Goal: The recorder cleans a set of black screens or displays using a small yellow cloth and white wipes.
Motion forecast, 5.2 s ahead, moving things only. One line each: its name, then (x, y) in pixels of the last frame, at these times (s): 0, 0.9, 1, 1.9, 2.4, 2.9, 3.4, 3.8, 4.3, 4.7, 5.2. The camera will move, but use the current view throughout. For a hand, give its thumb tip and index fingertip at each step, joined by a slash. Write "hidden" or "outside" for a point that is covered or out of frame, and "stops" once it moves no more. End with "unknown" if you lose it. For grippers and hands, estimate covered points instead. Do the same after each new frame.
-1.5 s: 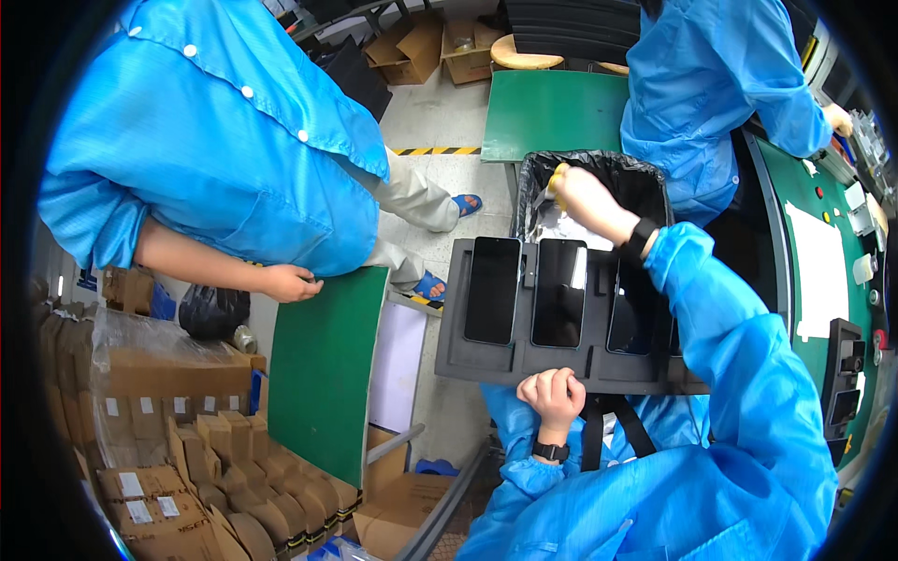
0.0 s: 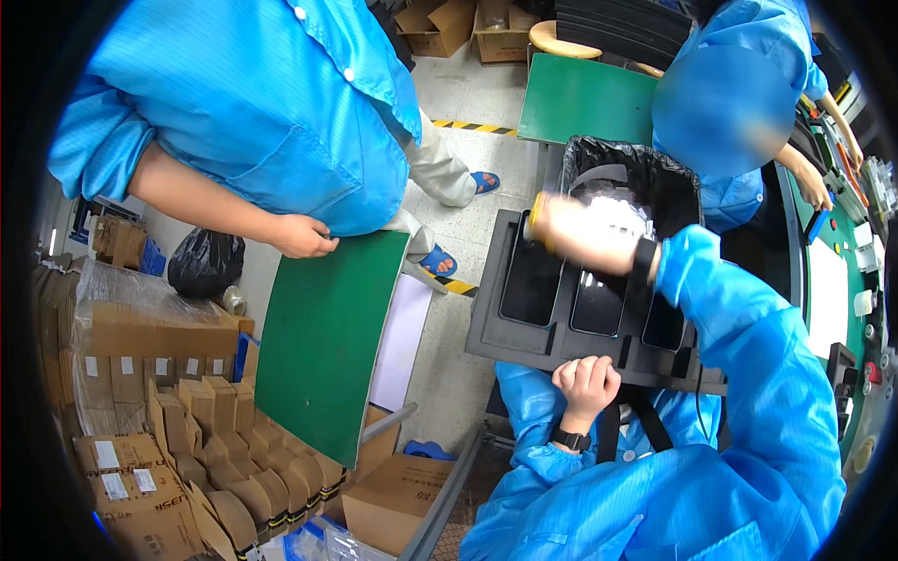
small yellow cloth with white wipe: (535, 219) (545, 157) (548, 155) (553, 192) (511, 306) (586, 253) (547, 183) (510, 297) (535, 298) (551, 245) (627, 250)
right hand: (546, 265)/(543, 256) (540, 258)/(539, 252) (541, 243)/(541, 237) (563, 211)/(548, 199) (528, 318)/(527, 309) (605, 269)/(587, 265) (552, 206)/(556, 205) (523, 309)/(526, 304) (548, 316)/(554, 310) (564, 266)/(557, 262) (623, 267)/(626, 255)

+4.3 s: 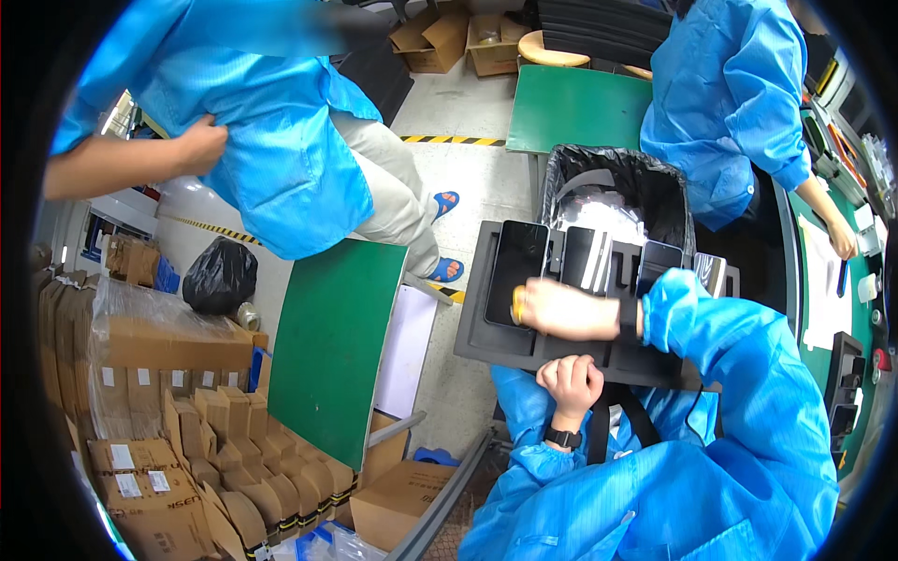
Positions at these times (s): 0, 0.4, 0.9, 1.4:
small yellow cloth with white wipe: (518, 304) (527, 252) (601, 252) (645, 357)
left hand: (590, 363)/(590, 358) (586, 365)/(586, 361) (584, 356)/(585, 351) (634, 354)/(635, 343)
right hand: (531, 320)/(537, 315) (541, 272)/(534, 268) (597, 268)/(601, 257) (641, 359)/(646, 338)

